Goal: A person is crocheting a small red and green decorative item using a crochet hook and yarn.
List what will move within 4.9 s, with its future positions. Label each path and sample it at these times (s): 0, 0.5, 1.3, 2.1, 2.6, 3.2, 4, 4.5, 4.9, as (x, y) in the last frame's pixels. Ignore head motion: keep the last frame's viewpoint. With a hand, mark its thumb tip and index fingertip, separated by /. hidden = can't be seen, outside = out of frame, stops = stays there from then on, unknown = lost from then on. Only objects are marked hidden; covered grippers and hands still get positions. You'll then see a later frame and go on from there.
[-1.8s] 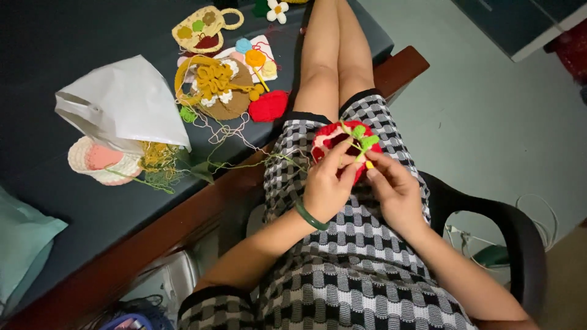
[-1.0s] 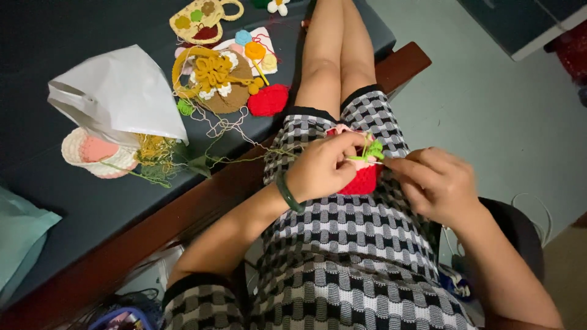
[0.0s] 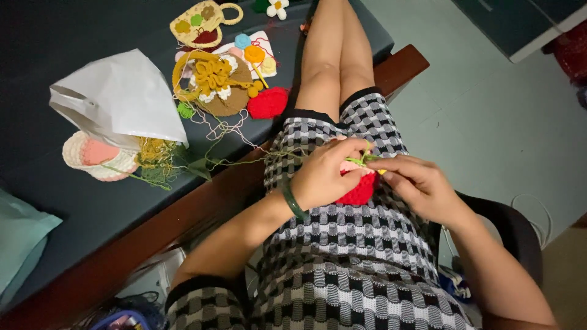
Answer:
red crocheted strawberry pouch with green leaves: (356, 179) (360, 185) (359, 188) (366, 175) (346, 154) (344, 154) (344, 160) stops
yellow crochet hook: (382, 171) (390, 172) (390, 179) (386, 162) (369, 179) (365, 180) (358, 184) (363, 179) (364, 177)
left hand: (364, 169)/(371, 143) (365, 179)/(386, 150) (361, 194)/(393, 179) (371, 159)/(386, 138) (361, 178)/(366, 150) (355, 175)/(362, 146) (345, 183)/(351, 143) (336, 176)/(341, 143) (326, 160)/(322, 145)
right hand: (384, 174)/(368, 163) (395, 175)/(389, 170) (411, 187)/(393, 172) (387, 171)/(388, 162) (366, 184)/(361, 172) (366, 185)/(361, 168) (357, 188)/(355, 174) (365, 182)/(360, 168) (365, 182)/(360, 170)

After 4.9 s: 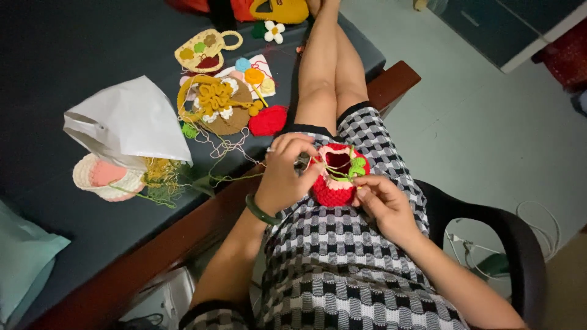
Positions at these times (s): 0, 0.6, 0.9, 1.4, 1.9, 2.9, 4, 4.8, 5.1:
red crocheted strawberry pouch with green leaves: (338, 174) (346, 170) (347, 172) (352, 169) (346, 181) (340, 176) (339, 176) (337, 145) (340, 151)
yellow crochet hook: (360, 187) (356, 193) (351, 187) (345, 204) (326, 199) hidden hidden hidden hidden
left hand: (322, 171)/(317, 157) (344, 188)/(350, 165) (339, 176)/(344, 157) (343, 170)/(354, 150) (343, 162)/(356, 140) (329, 182)/(345, 184) (322, 197)/(343, 200) (339, 178)/(351, 178) (334, 171)/(343, 167)
right hand: (362, 191)/(355, 180) (355, 198)/(363, 190) (352, 196)/(361, 188) (340, 194)/(356, 190) (351, 172)/(362, 154) (349, 200)/(354, 177) (371, 185)/(359, 178) (356, 173)/(359, 164) (352, 177)/(354, 167)

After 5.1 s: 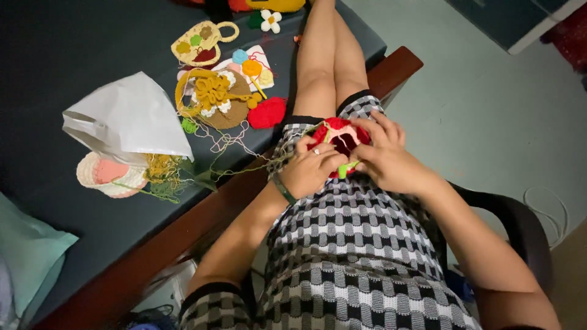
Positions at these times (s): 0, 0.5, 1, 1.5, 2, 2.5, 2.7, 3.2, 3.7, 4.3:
yellow crochet hook: hidden hidden hidden hidden hidden (350, 178) (350, 176) (366, 148) (369, 157) (361, 161)
left hand: (335, 164)/(344, 159) (327, 151)/(353, 152) (346, 147)/(362, 144) (340, 137)/(355, 137) (348, 116)/(358, 108) (351, 137)/(344, 122) (350, 143)/(344, 127) (338, 139)/(341, 114) (348, 153)/(351, 118) (330, 150)/(344, 133)
right hand: (353, 168)/(356, 159) (361, 176)/(356, 156) (372, 167)/(369, 161) (370, 162)/(364, 157) (526, 209)/(518, 178) (345, 184)/(364, 170) (337, 192)/(361, 171) (365, 161)/(378, 142) (365, 162)/(377, 141) (361, 166)/(357, 155)

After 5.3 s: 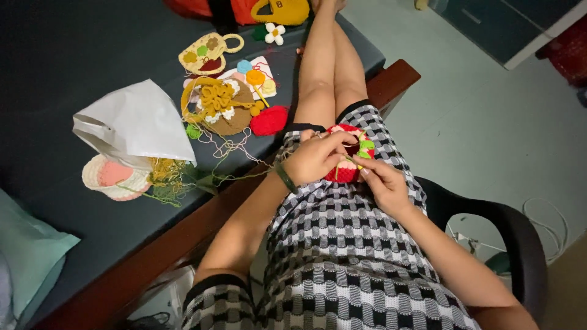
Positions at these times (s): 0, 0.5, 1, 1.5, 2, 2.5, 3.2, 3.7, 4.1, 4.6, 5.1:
yellow crochet hook: (360, 167) (360, 166) (361, 165) (361, 166) (362, 168) (357, 173) (355, 172) (354, 171) (353, 159) (347, 154) (349, 151)
left hand: (341, 155)/(354, 142) (332, 154)/(343, 138) (328, 152)/(334, 155) (338, 148)/(348, 145) (343, 156)/(359, 147) (327, 163)/(330, 163) (350, 169)/(350, 169) (345, 158)/(348, 151) (344, 146)/(351, 143) (312, 147)/(321, 137) (282, 232)/(283, 205)
right hand: (364, 171)/(356, 159) (365, 170)/(356, 157) (366, 168)/(359, 157) (365, 170)/(358, 159) (364, 171)/(357, 160) (359, 180)/(352, 172) (357, 187)/(349, 183) (351, 181)/(343, 171) (360, 172)/(345, 156) (363, 168)/(350, 152) (365, 170)/(352, 155)

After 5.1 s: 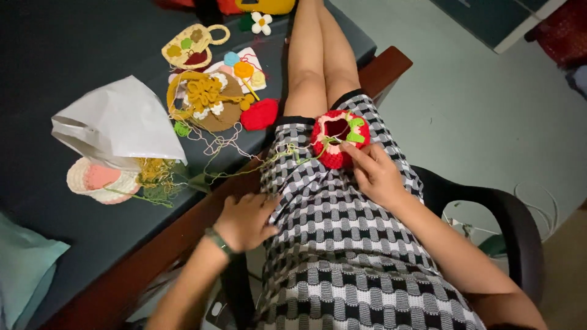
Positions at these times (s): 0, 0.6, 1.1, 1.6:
left hand: (277, 228)/(277, 201) (259, 301)/(255, 285) stops

